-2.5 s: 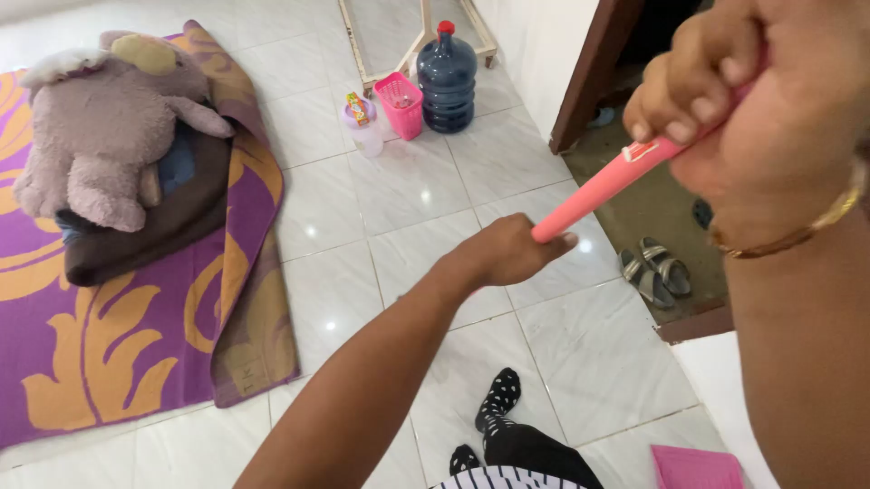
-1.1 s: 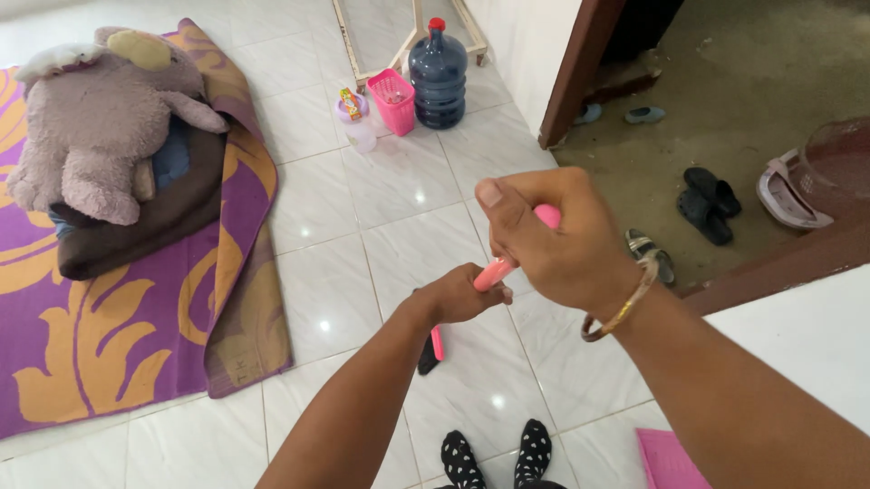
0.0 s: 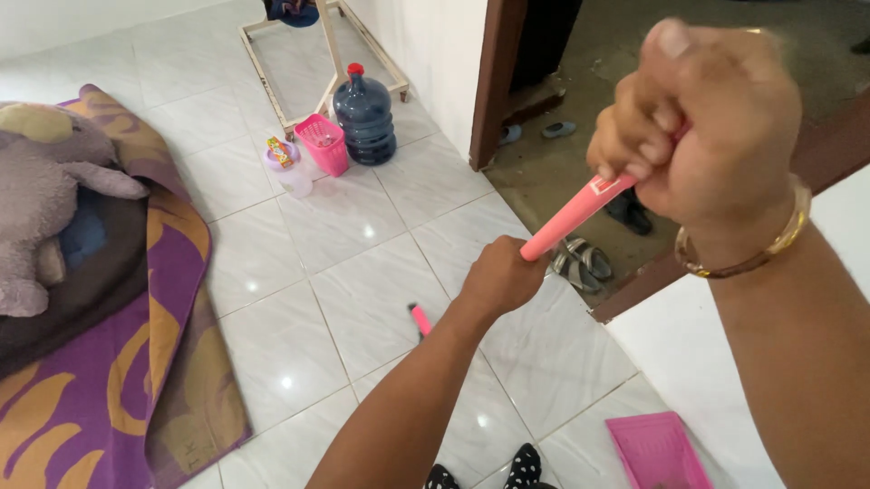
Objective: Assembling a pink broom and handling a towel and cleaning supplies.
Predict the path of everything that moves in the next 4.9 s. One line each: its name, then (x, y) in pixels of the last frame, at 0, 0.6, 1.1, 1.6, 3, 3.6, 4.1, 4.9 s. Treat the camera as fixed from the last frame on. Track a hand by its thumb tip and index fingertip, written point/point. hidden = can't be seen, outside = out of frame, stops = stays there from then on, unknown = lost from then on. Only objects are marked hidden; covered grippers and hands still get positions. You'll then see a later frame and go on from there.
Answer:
pink broom: (544, 240) (632, 280) (759, 207) (695, 194) (741, 91) (635, 79) (697, 29) (667, 1)
left hand: (549, 250)/(534, 274) (614, 293)/(600, 324) (719, 227)/(687, 249) (667, 222)/(640, 229) (734, 146)/(696, 166) (628, 131)/(609, 140) (691, 76)/(647, 98) (658, 40)/(620, 61)
right hand: (661, 51)/(680, 140) (739, 133)/(755, 188) outside (799, 82)/(810, 134) outside outside outside outside

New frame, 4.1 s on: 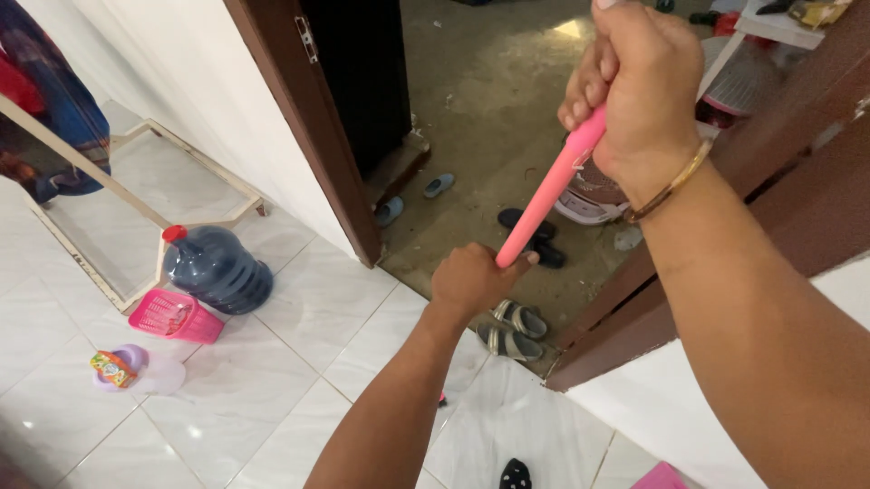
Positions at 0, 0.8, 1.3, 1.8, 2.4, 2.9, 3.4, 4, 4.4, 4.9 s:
pink broom: (519, 240) (471, 160) (433, 232) (551, 160) (592, 190) (446, 319) (440, 171) (311, 217) (302, 116) (333, 171)
left hand: (536, 262)/(498, 282) (482, 188)/(451, 209) (433, 271)/(428, 273) (534, 195)/(527, 197) (568, 220)/(557, 226) (447, 343)/(431, 352) (465, 199)/(449, 209) (347, 241)/(347, 246) (351, 143)/(351, 166) (373, 171)/(381, 161)
right hand: (609, 0)/(624, 70) outside (454, 85)/(471, 113) outside/(635, 52) (717, 8)/(708, 97) (466, 200)/(490, 232) outside/(468, 35) (242, 113)/(274, 160) outside (245, 48)/(293, 89)

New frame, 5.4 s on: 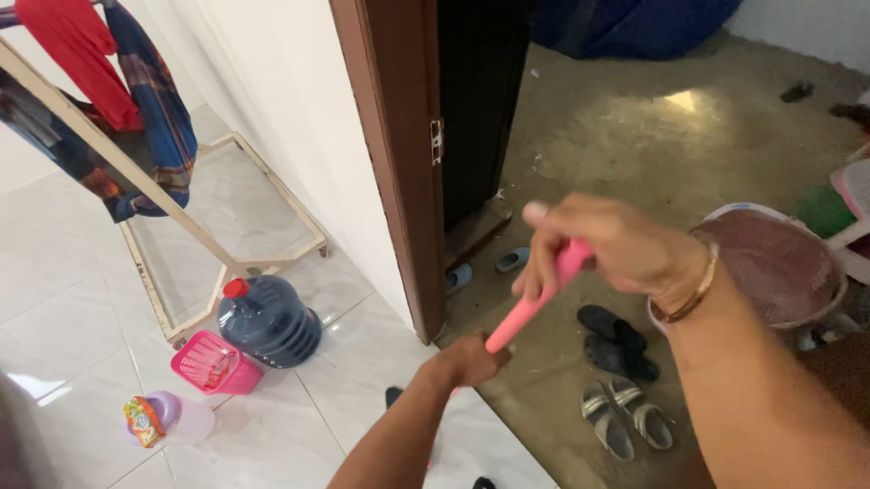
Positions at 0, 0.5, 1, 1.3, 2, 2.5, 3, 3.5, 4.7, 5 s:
pink broom: (503, 334) (479, 342) (460, 351) (440, 351) (343, 392) (331, 392) (298, 425) (256, 447) (245, 395) (313, 300)
left hand: (512, 347)/(494, 366) (484, 365)/(497, 361) (468, 374)/(486, 370) (456, 374)/(472, 374) (393, 335)/(385, 334) (388, 343)/(382, 340) (348, 373)/(351, 374) (285, 376)/(292, 362) (291, 391)/(285, 395) (366, 308)/(364, 322)
right hand: (532, 212)/(547, 286) (450, 305)/(478, 326) (419, 318)/(463, 328) (379, 319)/(430, 326) (278, 285)/(323, 304) (260, 296)/(308, 312) (179, 338)/(241, 347) (139, 315)/(182, 320) (223, 371)/(233, 379) (235, 230)/(275, 269)

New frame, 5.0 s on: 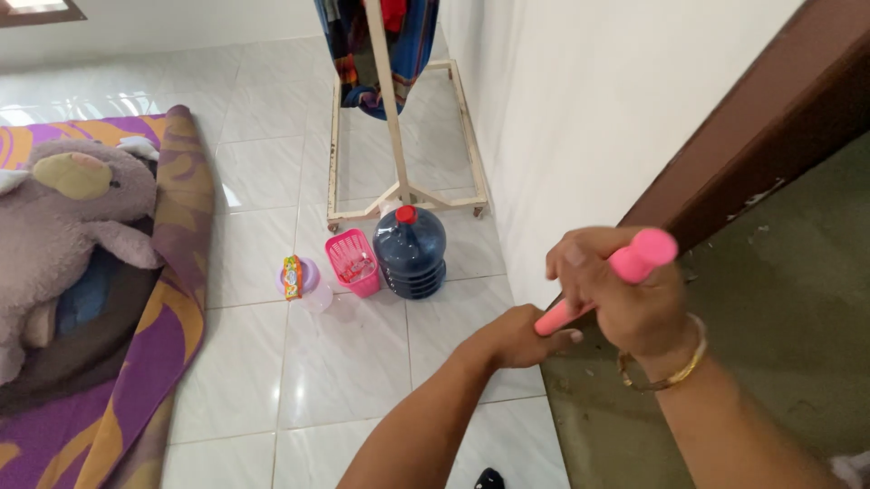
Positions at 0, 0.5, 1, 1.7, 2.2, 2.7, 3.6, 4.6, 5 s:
pink broom: (555, 319) (575, 286) (583, 343) (623, 442) (571, 457) outside outside outside outside
left hand: (576, 341)/(556, 346) (570, 314)/(561, 286) (565, 381)/(552, 368) (611, 487)/(611, 470) (570, 476)/(552, 460) outside outside outside outside
right hand: (578, 242)/(585, 299) (625, 275)/(609, 296) (644, 276)/(619, 325) (773, 435)/(714, 464) (738, 444)/(682, 486) unknown

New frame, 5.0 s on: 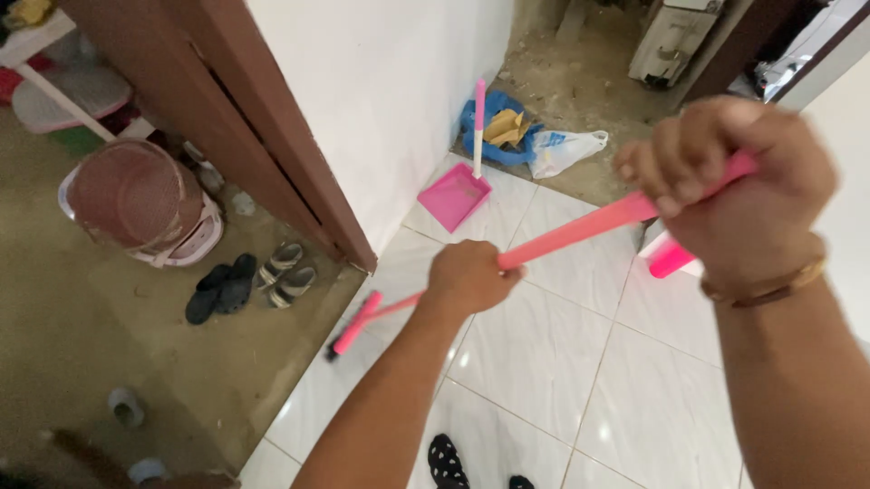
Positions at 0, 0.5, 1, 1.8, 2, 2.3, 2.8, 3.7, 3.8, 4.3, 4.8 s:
pink broom: (521, 254) (555, 280) (484, 211) (583, 146) (525, 160) (657, 55) (573, 103) (458, 12) (454, 8) (442, 26) outside
pink dustpan with handle: (458, 194) (458, 194) (458, 194) (458, 194) (458, 194) (458, 194) (458, 194) (458, 194) (458, 194) (465, 180) (502, 166)
left hand: (523, 271)/(490, 275) (572, 300)/(562, 305) (479, 237)/(463, 239) (565, 190)/(556, 197) (495, 198)/(486, 204) (631, 114)/(610, 131) (550, 152)/(541, 162) (463, 16)/(457, 37) (457, 17)/(455, 37) (447, 34)/(448, 46) (489, 11)/(489, 27)
right hand: (749, 103)/(728, 189) (530, 217)/(574, 247) (608, 78)/(622, 151) (648, 17)/(656, 66) (602, 54)/(621, 90) outside outside/(636, 13) (489, 37)/(488, 33) (482, 53)/(481, 49) (485, 101)/(479, 106) (545, 80)/(545, 78)

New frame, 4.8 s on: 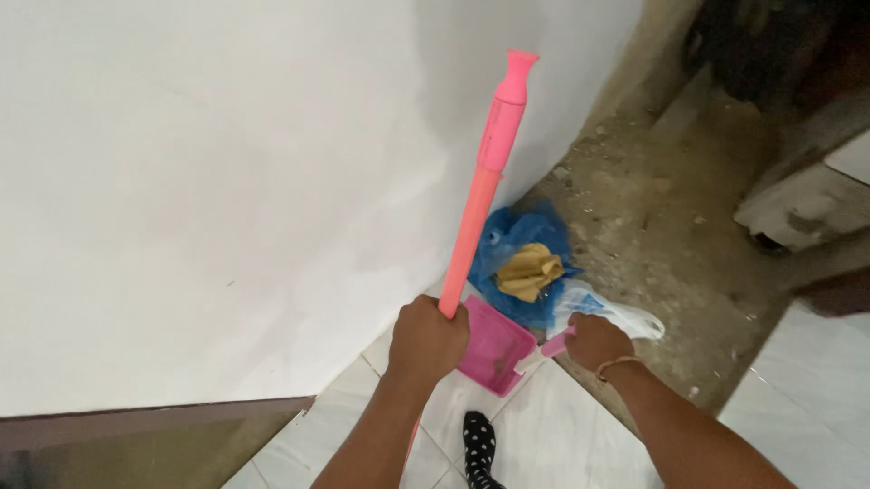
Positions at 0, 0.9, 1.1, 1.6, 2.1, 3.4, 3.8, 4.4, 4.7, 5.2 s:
pink broom: (457, 278) (796, 323) (783, 305) (750, 304) (771, 352) (324, 389) (395, 337) (374, 310) (278, 399) (189, 488)
pink dustpan with handle: (499, 349) (683, 424) (664, 391) (638, 368) stops
left hand: (457, 310)/(450, 337) (793, 343)/(762, 351) (789, 321)/(757, 331) (758, 316)/(726, 329) (704, 319)/(680, 333) (398, 328)/(394, 342) (409, 262)/(413, 249) (407, 253)/(413, 249) (319, 320)/(319, 297) (257, 380)/(264, 356)
right hand: (567, 337)/(570, 326) (850, 439)/(852, 452) (814, 422)/(813, 436) (767, 336)/(787, 337) outside unknown

